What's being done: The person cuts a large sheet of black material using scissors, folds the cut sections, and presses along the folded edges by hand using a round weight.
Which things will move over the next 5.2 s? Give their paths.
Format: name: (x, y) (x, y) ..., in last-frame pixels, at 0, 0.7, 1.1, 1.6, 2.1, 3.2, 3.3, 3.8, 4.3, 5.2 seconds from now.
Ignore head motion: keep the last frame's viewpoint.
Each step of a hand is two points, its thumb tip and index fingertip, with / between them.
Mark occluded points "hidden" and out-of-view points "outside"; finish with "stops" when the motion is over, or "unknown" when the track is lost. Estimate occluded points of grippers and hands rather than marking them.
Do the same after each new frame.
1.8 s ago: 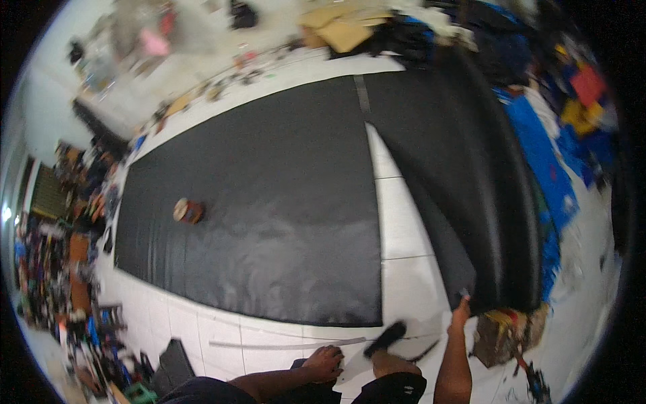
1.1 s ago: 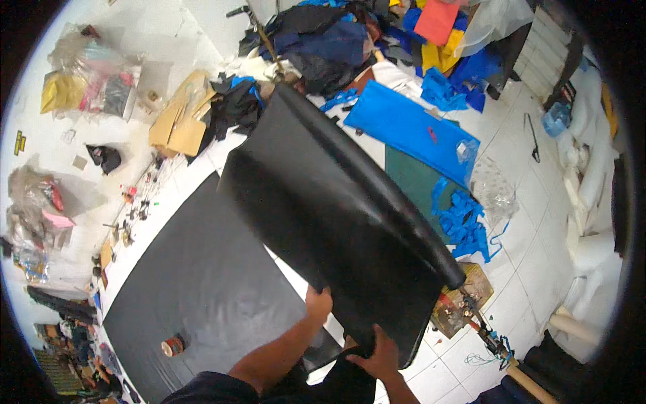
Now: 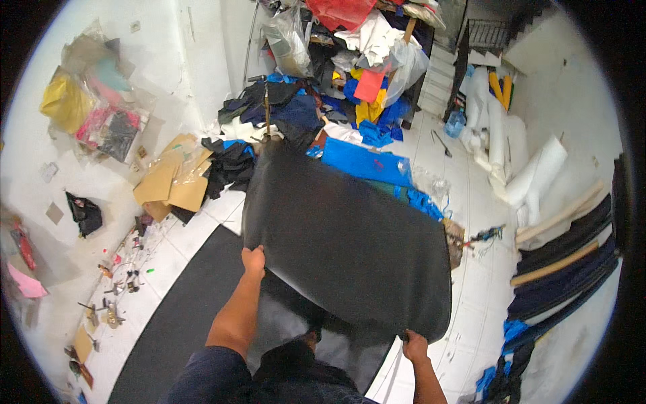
large black sheet on a roll: (348, 242) (288, 333) (250, 370) outside outside (247, 387) (238, 386) (235, 380) (255, 391) outside
left hand: (261, 249)/(256, 248) (179, 351)/(176, 346) (157, 384)/(155, 380) outside outside (185, 377)/(186, 377) (186, 378)/(188, 379) (198, 386)/(202, 388) (198, 388)/(201, 385) (192, 384)/(190, 385)
right hand: (406, 341)/(406, 333) outside outside outside outside outside outside outside outside outside

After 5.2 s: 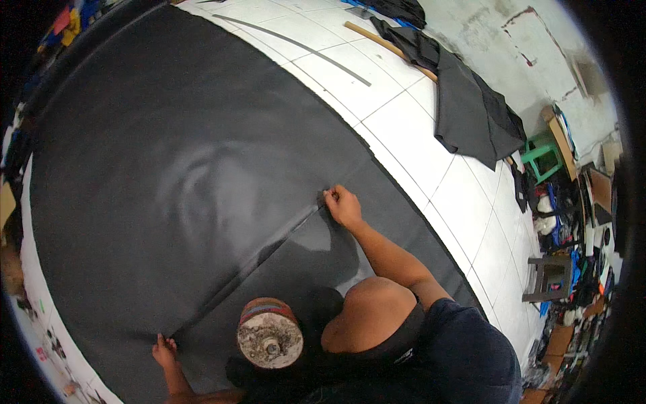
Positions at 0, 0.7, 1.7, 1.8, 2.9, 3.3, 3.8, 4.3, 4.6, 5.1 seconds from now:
large black sheet on a roll: (182, 162) (191, 157) (148, 206) (143, 212) (110, 260) (144, 243) (153, 240) (155, 210) (152, 178) (128, 131)
round red can weight: (270, 333) (270, 333) (270, 333) (270, 333) (270, 333) (270, 333) (270, 336) (243, 288) (232, 260) (217, 258)
left hand: (158, 333)/(163, 341) (160, 343)/(163, 350) (171, 342)/(174, 343) (171, 341)/(175, 342) (135, 364)/(134, 377) (193, 330)/(176, 317) (188, 332)/(174, 321) (190, 330)/(170, 314) (198, 339)/(178, 325) (187, 333)/(172, 323)
right hand: (328, 193)/(334, 196) (335, 181)/(345, 168) (294, 237)/(293, 213) (290, 242)/(288, 217) (305, 234)/(301, 207) (298, 230)/(295, 207) (299, 353)/(285, 342) (249, 295)/(246, 281) (235, 268)/(233, 254) (241, 290)/(223, 264)

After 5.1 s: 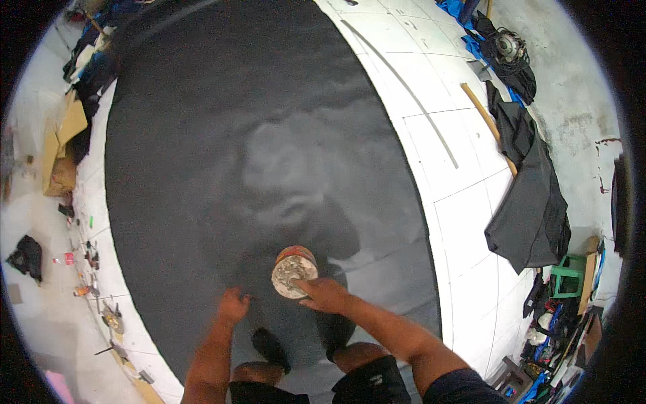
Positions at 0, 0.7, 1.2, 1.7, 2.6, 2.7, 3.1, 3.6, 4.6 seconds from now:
black-handled scissors: hidden outside outside outside outside outside outside (348, 8) (344, 18)
left hand: (244, 303)/(233, 291) (312, 339)/(300, 341) (419, 89)/(398, 103) (487, 35)/(473, 38) outside outside (367, 9)/(357, 15) (332, 30)/(324, 29) (330, 25)/(326, 25)
right hand: (303, 302)/(298, 281) (471, 349)/(471, 336) (532, 253)/(527, 252) (525, 57)/(525, 60) outside outside outside (358, 13)/(358, 12) (353, 15)/(357, 17)

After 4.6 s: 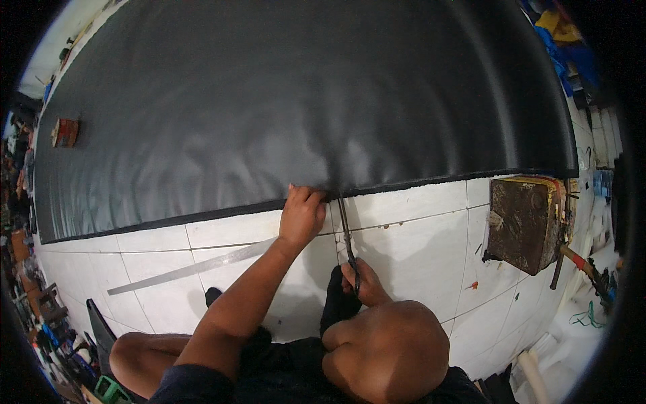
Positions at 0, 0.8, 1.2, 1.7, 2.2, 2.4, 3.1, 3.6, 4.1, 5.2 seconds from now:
black-handled scissors: (348, 245) (338, 234) (335, 217) (335, 201) (322, 173) (325, 169) (321, 125) (317, 88) (310, 60) (308, 49)
left hand: (321, 205)/(323, 195) (325, 201)/(324, 197) (324, 204)/(326, 198) (323, 223)/(323, 199) (315, 224)/(314, 202) (315, 225)/(316, 205) (317, 235)/(318, 205) (318, 238)/(320, 209) stops
right hand: (343, 268)/(345, 276) (330, 257)/(337, 267) (327, 239)/(335, 247) (326, 225)/(332, 236) (316, 188)/(322, 203) (316, 189)/(321, 205) (311, 136)/(319, 157) (306, 99)/(315, 120) (301, 67)/(309, 89) (298, 54)/(307, 73)

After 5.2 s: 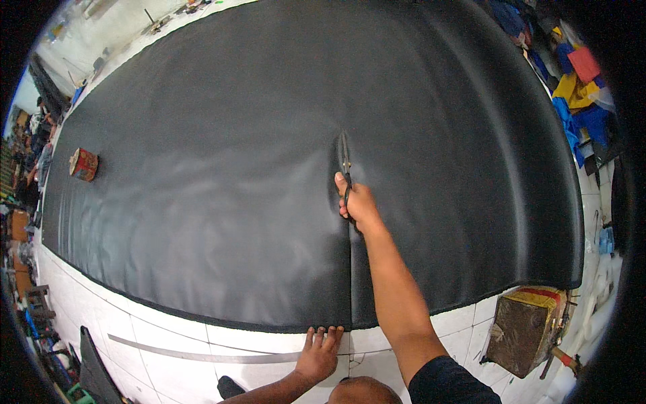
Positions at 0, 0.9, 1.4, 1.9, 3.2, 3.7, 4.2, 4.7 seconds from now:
black-handled scissors: (346, 167) (342, 121) (343, 121) (343, 123) (332, 63) (329, 46) (331, 46) (329, 24)
left hand: (333, 354)/(337, 328) (341, 340)/(335, 324) (324, 182)/(309, 165) (325, 197)/(309, 179) (327, 211)/(309, 193) (328, 192)/(311, 180) (311, 66)/(303, 58) (311, 71)/(303, 64)
right hand: (336, 174)/(342, 195) (332, 124)/(338, 143) (334, 126)/(336, 148) (335, 132)/(341, 154) (324, 68)/(329, 83) (321, 50)/(326, 63) (324, 49)/(327, 64) (322, 26)/(326, 38)

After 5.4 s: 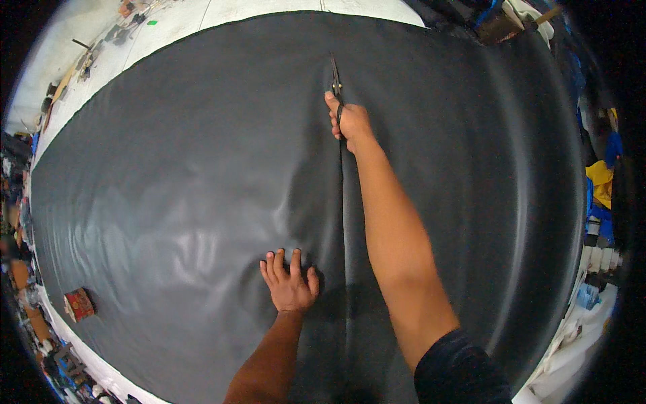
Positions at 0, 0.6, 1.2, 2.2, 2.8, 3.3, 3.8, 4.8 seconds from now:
large black sheet on a roll: (308, 202) (308, 202) (308, 202) (308, 202) (308, 202) (308, 202) (434, 376) (514, 385)
black-handled scissors: (337, 88) (323, 36) (346, 39) (409, 366) outside outside outside hidden
left hand: (310, 269)/(295, 252) (314, 276)/(299, 258) (313, 273)/(299, 256) (323, 353)/(320, 345) outside outside outside outside
right hand: (325, 93)/(331, 116) (318, 40)/(326, 59) (342, 53)/(341, 72) (388, 354)/(412, 349) outside outside outside unknown

